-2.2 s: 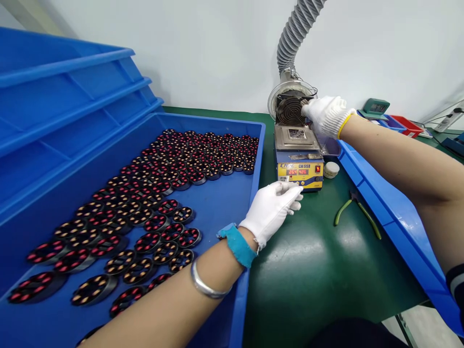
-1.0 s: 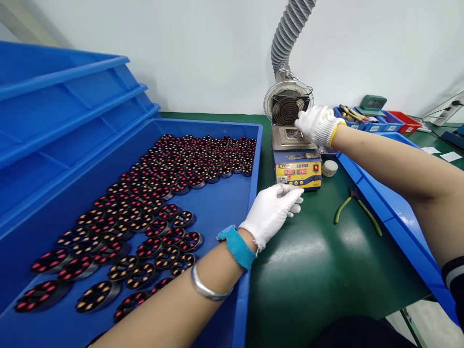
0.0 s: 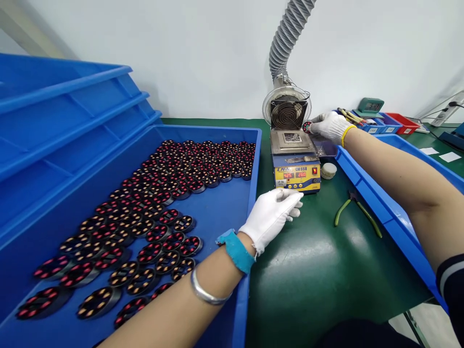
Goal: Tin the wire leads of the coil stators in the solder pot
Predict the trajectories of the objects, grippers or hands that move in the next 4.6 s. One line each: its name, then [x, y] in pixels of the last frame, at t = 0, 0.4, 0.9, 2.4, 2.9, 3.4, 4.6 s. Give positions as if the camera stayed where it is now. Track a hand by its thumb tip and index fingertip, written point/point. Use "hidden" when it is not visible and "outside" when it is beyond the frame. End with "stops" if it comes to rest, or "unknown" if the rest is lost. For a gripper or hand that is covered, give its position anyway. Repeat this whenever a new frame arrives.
black round coil stator: [307, 127] [301, 133] [302, 130] [372, 165] hidden hidden hidden
black round coil stator: hidden hidden hidden hidden hidden [222, 207] [310, 205]
right hand: [308, 130]/[308, 128] [302, 134]/[305, 134] [302, 131]/[306, 131] [376, 168]/[370, 165] [423, 191]/[427, 184] [339, 222]/[327, 213] [309, 211]/[299, 203]

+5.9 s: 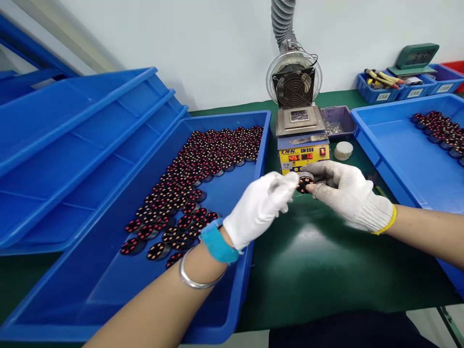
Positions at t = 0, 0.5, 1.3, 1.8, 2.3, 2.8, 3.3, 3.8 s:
black round coil stator: [304, 182] [305, 178] [311, 103] [300, 106] [289, 120] [288, 166] [306, 105] [306, 106]
left hand: [294, 177]/[291, 194] [301, 183]/[295, 202] [318, 203]/[303, 220] [320, 224]/[306, 232] [293, 175]/[294, 175] [288, 172]/[287, 169] [296, 173]/[295, 178] [298, 175]/[297, 181]
right hand: [306, 187]/[300, 174] [306, 183]/[302, 174] [312, 105]/[313, 99] [303, 107]/[303, 100] [288, 120]/[294, 114] [285, 167]/[280, 164] [304, 101]/[305, 95] [305, 102]/[306, 96]

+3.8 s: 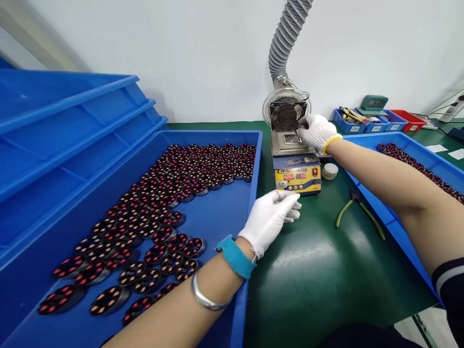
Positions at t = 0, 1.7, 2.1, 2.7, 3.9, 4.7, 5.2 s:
left hand: [301, 193]/[297, 199] [167, 194]/[159, 198] unknown

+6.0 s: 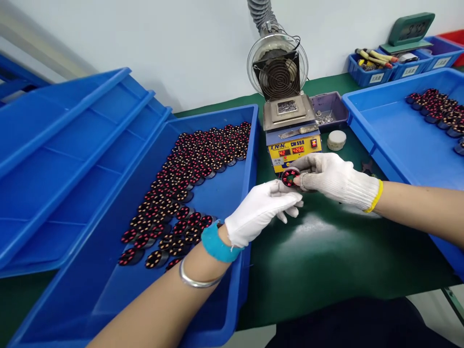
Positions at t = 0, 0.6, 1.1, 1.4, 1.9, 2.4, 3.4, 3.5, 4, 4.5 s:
black round coil stator: [291, 177] [293, 168] [292, 173] [292, 179] [295, 174] [294, 79] [271, 101] [267, 119] [280, 128] [293, 83]
left hand: [302, 198]/[301, 197] [257, 166]/[257, 169] [261, 165]/[267, 178] [284, 187]/[269, 208] [290, 184]/[282, 204] [305, 196]/[289, 212] [284, 168]/[282, 161] [279, 164]/[275, 154] [275, 163]/[275, 158] [280, 165]/[283, 166]
right hand: [294, 180]/[291, 168] [296, 174]/[294, 165] [298, 181]/[290, 168] [299, 184]/[291, 173] [302, 179]/[293, 166] [296, 85]/[298, 78] [272, 101]/[276, 95] [266, 120]/[271, 114] [276, 131]/[275, 125] [291, 85]/[294, 84]

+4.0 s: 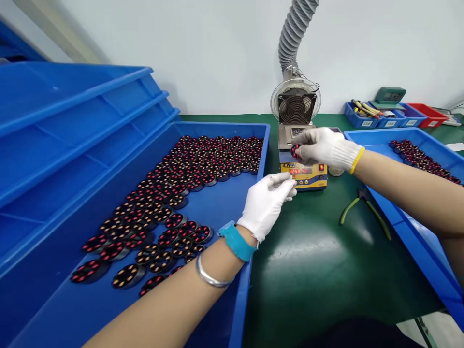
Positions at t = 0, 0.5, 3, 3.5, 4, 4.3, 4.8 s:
black round coil stator: [297, 151] [308, 118] hidden hidden hidden hidden hidden
black round coil stator: hidden hidden hidden [192, 218] [216, 193] [294, 214] [301, 205]
left hand: [296, 181]/[292, 176] [302, 182]/[298, 184] unknown
right hand: [295, 154]/[293, 148] [307, 119]/[308, 119] [426, 173]/[437, 172] unknown

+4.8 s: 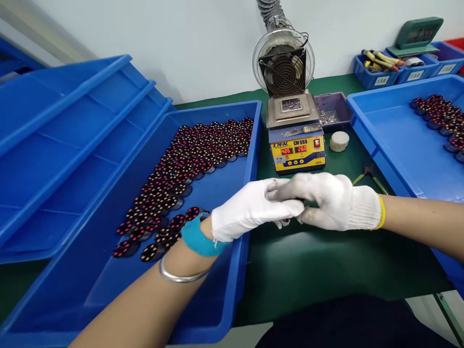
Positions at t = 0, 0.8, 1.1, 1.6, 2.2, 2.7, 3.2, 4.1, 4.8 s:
black round coil stator: [285, 189] [298, 176] [296, 174] [295, 174] [292, 178] [294, 173] [294, 170] [291, 77] [284, 76]
left hand: [302, 207]/[302, 192] [298, 216]/[290, 218] [311, 205]/[299, 183] [311, 202]/[293, 189] [302, 188]/[290, 198] [287, 180]/[283, 194] [284, 176]/[281, 192] [291, 174]/[292, 180] [293, 177]/[294, 180]
right hand: [299, 211]/[276, 190] [299, 180]/[298, 173] [295, 175]/[297, 172] [293, 174]/[295, 170] [293, 179]/[294, 174] [292, 179]/[294, 172] [296, 174]/[297, 167] [290, 81]/[294, 74] [284, 83]/[288, 76]

